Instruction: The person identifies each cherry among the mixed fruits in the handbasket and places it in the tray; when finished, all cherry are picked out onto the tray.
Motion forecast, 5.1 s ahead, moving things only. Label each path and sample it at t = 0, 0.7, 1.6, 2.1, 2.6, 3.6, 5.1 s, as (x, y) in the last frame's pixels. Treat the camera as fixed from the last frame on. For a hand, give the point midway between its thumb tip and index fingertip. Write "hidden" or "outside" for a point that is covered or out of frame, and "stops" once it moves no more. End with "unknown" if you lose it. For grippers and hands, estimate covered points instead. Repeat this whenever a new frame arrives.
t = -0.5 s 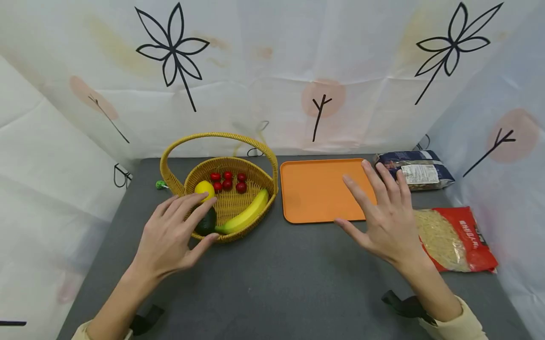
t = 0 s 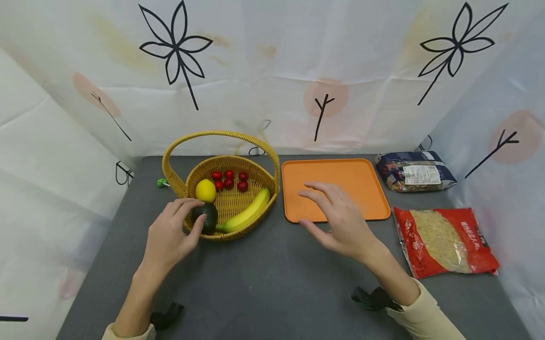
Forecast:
red cherry: (228, 183) (228, 183) (228, 183) (228, 184) (226, 183) (254, 198) (295, 173)
left hand: (201, 213) (188, 214) stops
right hand: (297, 206) (227, 188) (224, 181) (224, 185) (220, 185) (250, 203) (293, 166)

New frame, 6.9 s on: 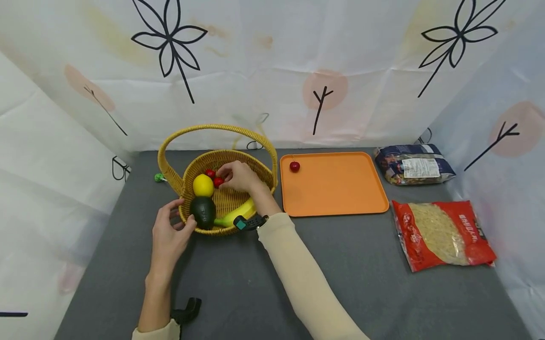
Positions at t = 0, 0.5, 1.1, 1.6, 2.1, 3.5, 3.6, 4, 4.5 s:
red cherry: (218, 181) (220, 185) (219, 178) (232, 186) (289, 180) (312, 165) stops
right hand: (216, 182) (215, 185) (214, 180) (229, 188) (283, 183) (308, 166) (308, 167) (308, 167) (308, 162)

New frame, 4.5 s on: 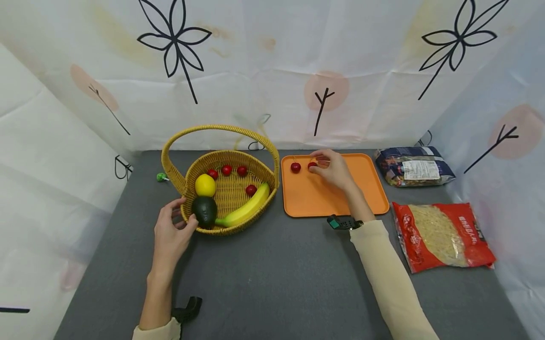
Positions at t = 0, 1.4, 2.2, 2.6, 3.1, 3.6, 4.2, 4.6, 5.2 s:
red cherry: (227, 170) (227, 170) (225, 174) (225, 175) (225, 171) (235, 181) (308, 165) (325, 159) (330, 164)
right hand: (309, 163) (218, 171) (219, 175) (219, 176) (218, 172) (231, 185) (304, 168) (321, 160) (326, 165)

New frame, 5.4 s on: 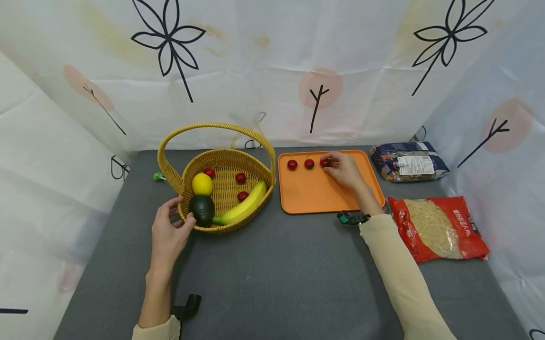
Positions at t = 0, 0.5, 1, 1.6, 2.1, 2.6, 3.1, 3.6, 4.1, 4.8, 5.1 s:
red cherry: (209, 174) (209, 174) (209, 174) (209, 174) (209, 174) (210, 175) (211, 176) (216, 174) (229, 175) (295, 186) (295, 188)
right hand: (322, 164) (324, 160) (307, 168) (235, 187) (210, 173) (209, 175) (209, 177) (208, 176) (224, 179) (293, 189) (292, 192)

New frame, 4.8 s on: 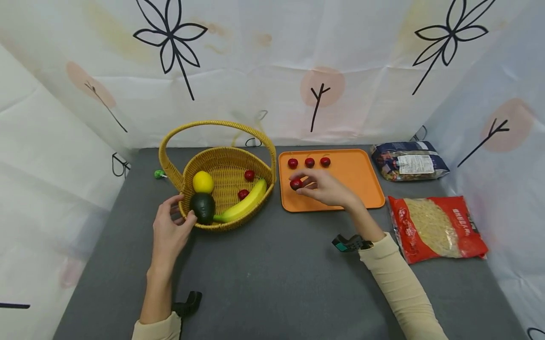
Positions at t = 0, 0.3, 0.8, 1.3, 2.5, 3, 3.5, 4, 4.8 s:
red cherry: (250, 175) (250, 175) (250, 175) (250, 175) (236, 178) (228, 177) (237, 183) (294, 180) (318, 180)
right hand: (293, 187) (293, 190) (294, 187) (285, 184) (230, 182) (222, 181) (233, 187) (291, 183) (315, 182)

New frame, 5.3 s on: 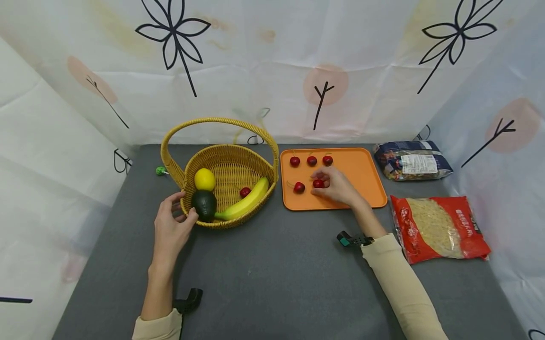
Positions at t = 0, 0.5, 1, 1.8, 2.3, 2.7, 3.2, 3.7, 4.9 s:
red cherry: (245, 193) (245, 193) (245, 193) (245, 193) (240, 194) (236, 194) (233, 194) (231, 193) (298, 179)
right hand: (311, 185) (311, 181) (293, 189) (243, 194) (232, 192) (231, 193) (229, 195) (227, 196) (295, 182)

